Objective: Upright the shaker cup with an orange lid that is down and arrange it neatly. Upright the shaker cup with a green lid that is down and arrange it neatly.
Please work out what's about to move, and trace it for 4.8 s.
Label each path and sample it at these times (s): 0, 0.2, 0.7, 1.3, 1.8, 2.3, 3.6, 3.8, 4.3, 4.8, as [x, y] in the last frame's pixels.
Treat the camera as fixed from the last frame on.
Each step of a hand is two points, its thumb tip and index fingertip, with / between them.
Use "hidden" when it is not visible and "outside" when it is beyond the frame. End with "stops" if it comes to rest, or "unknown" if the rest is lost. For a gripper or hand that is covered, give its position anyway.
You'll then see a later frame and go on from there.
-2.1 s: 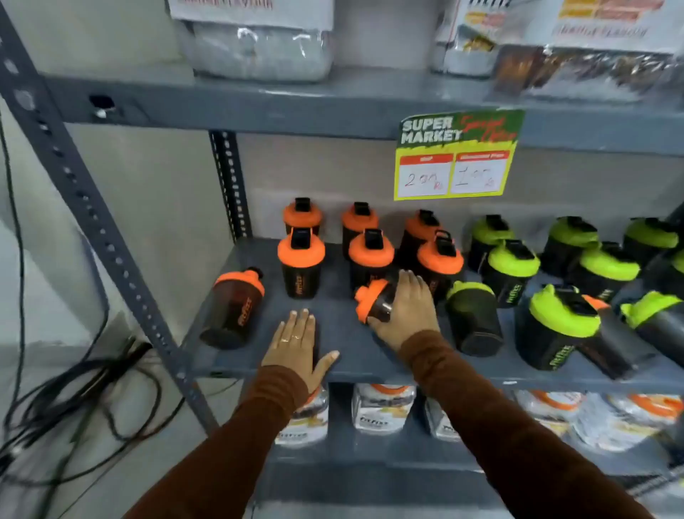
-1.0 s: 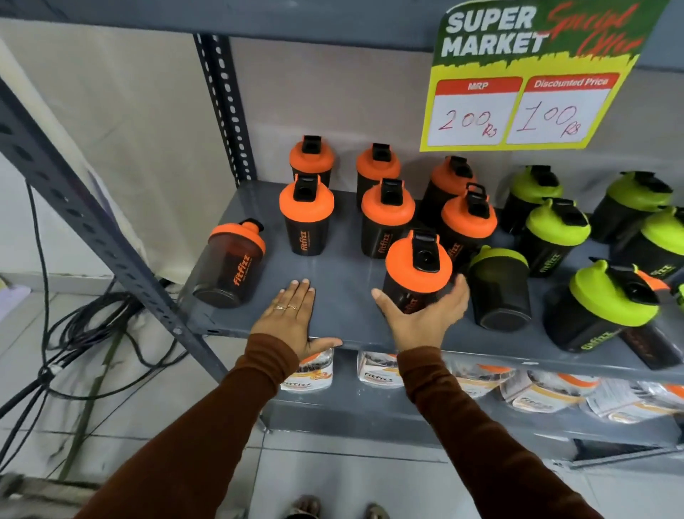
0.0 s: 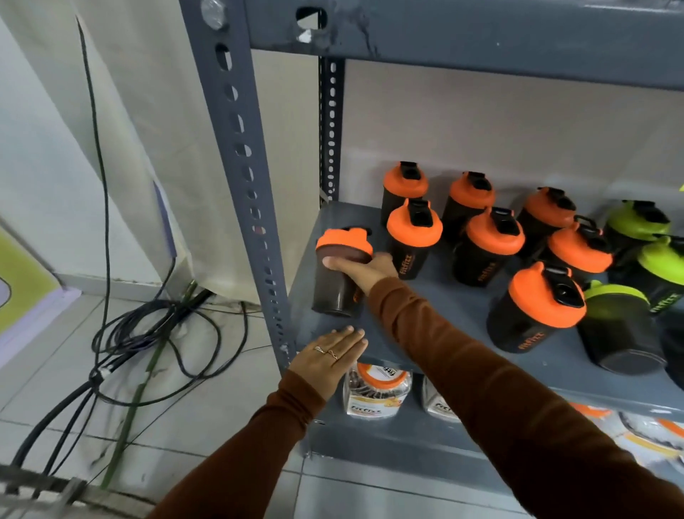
black shaker cup with orange lid: [341, 270] [375, 269] [422, 292] [412, 293] stops
black shaker cup with green lid: [620, 326] [620, 326] [620, 326] [620, 326] [626, 320] outside outside stops
left hand: [346, 365]/[366, 341] [347, 360]/[365, 339] [343, 368]/[361, 336] [533, 407]/[532, 374] [590, 399]/[551, 378] [623, 388]/[555, 372] [640, 388]/[565, 380] [640, 389]/[565, 382] [634, 393]/[563, 379] [636, 396]/[569, 367]
right hand: [325, 257]/[367, 256] [350, 276]/[394, 245] [382, 305]/[450, 281] [649, 338]/[670, 338] [594, 323]/[660, 299] outside outside outside outside outside

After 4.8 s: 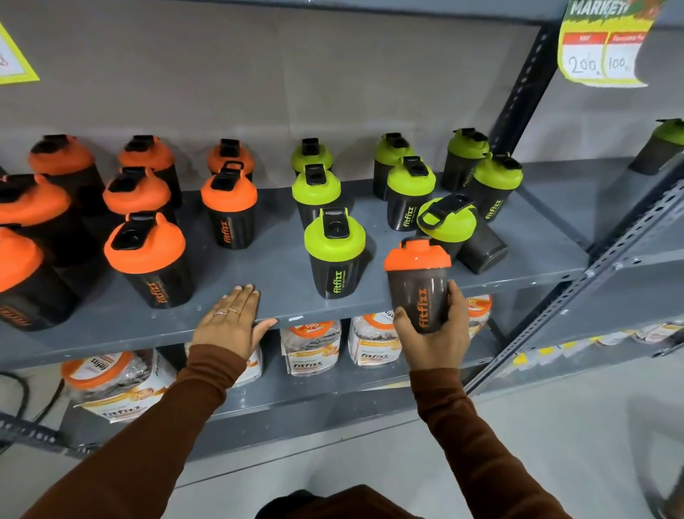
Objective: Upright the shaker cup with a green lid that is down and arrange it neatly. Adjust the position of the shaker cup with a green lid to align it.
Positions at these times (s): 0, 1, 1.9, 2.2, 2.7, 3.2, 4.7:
black shaker cup with orange lid: [419, 285] [251, 247] stops
black shaker cup with green lid: [480, 244] [480, 244] [480, 244] [471, 234] [493, 222] [513, 229] [524, 228]
left hand: [275, 313]/[247, 305] [241, 326]/[240, 319] [391, 328]/[391, 296] [429, 281]/[395, 290] [427, 281]/[389, 285] [452, 279]/[397, 262] [450, 258]/[405, 238]
right hand: [398, 307]/[444, 281] [238, 283]/[286, 235] [460, 277]/[472, 260] [460, 253]/[490, 219] [490, 243]/[512, 224] [504, 256]/[519, 237] [506, 257]/[538, 232]

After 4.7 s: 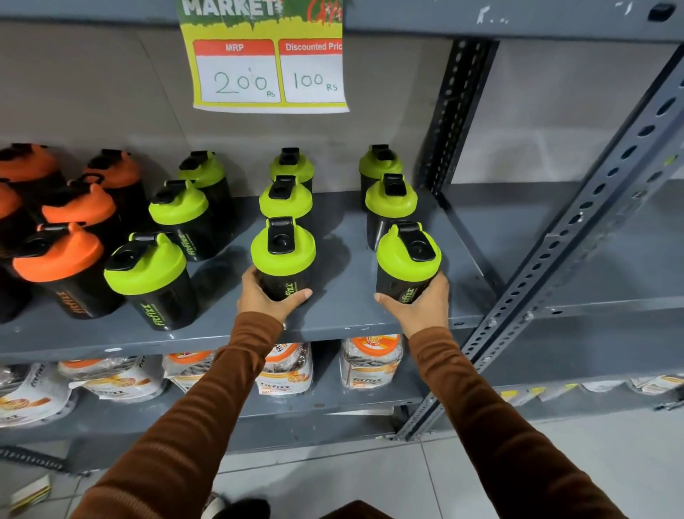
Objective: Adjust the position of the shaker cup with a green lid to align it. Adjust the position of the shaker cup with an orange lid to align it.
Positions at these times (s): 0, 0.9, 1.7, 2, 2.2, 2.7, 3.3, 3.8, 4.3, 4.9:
black shaker cup with green lid: [283, 262] [287, 268] [288, 268] [286, 270] [287, 271] [287, 271] [287, 273] [302, 275] stops
black shaker cup with orange lid: [68, 271] [68, 271] [68, 271] [68, 271] [68, 271] [68, 271] [68, 271] [68, 271] [68, 271] [55, 278]
left hand: [310, 293]/[267, 266] [304, 308]/[279, 277] [304, 311]/[284, 276] [302, 315]/[282, 281] [303, 314]/[281, 280] [301, 317]/[279, 283] [302, 321]/[273, 277] [191, 327]/[185, 328] [94, 314]/[37, 274] [92, 321]/[72, 284]
right hand: [376, 296]/[425, 270] [380, 305]/[419, 280] [389, 310]/[418, 287] [389, 311]/[419, 288] [390, 312]/[419, 289] [390, 311]/[419, 290] [387, 315]/[425, 277] [231, 346]/[235, 341] [131, 320]/[203, 274] [135, 318]/[188, 288]

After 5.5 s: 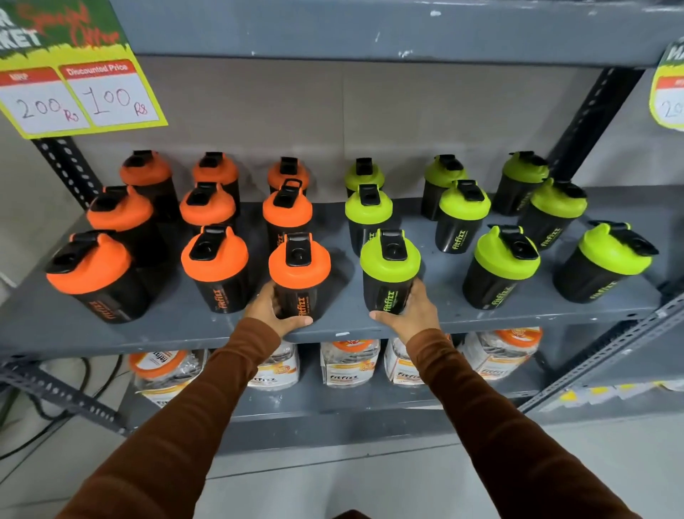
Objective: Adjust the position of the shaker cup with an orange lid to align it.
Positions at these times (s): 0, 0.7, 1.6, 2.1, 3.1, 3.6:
black shaker cup with orange lid: [99, 278] [99, 278] [99, 278] [123, 278] [124, 286] [127, 285]
left hand: [310, 324]/[288, 289] [309, 323]/[288, 289] [129, 326]/[91, 312] [135, 314]/[104, 286] [125, 335]/[105, 295] [122, 336]/[106, 302]
right hand: [370, 315]/[400, 284] [368, 313]/[397, 286] [202, 324]/[251, 280] [197, 303]/[247, 270] [188, 338]/[235, 282] [191, 330]/[223, 297]

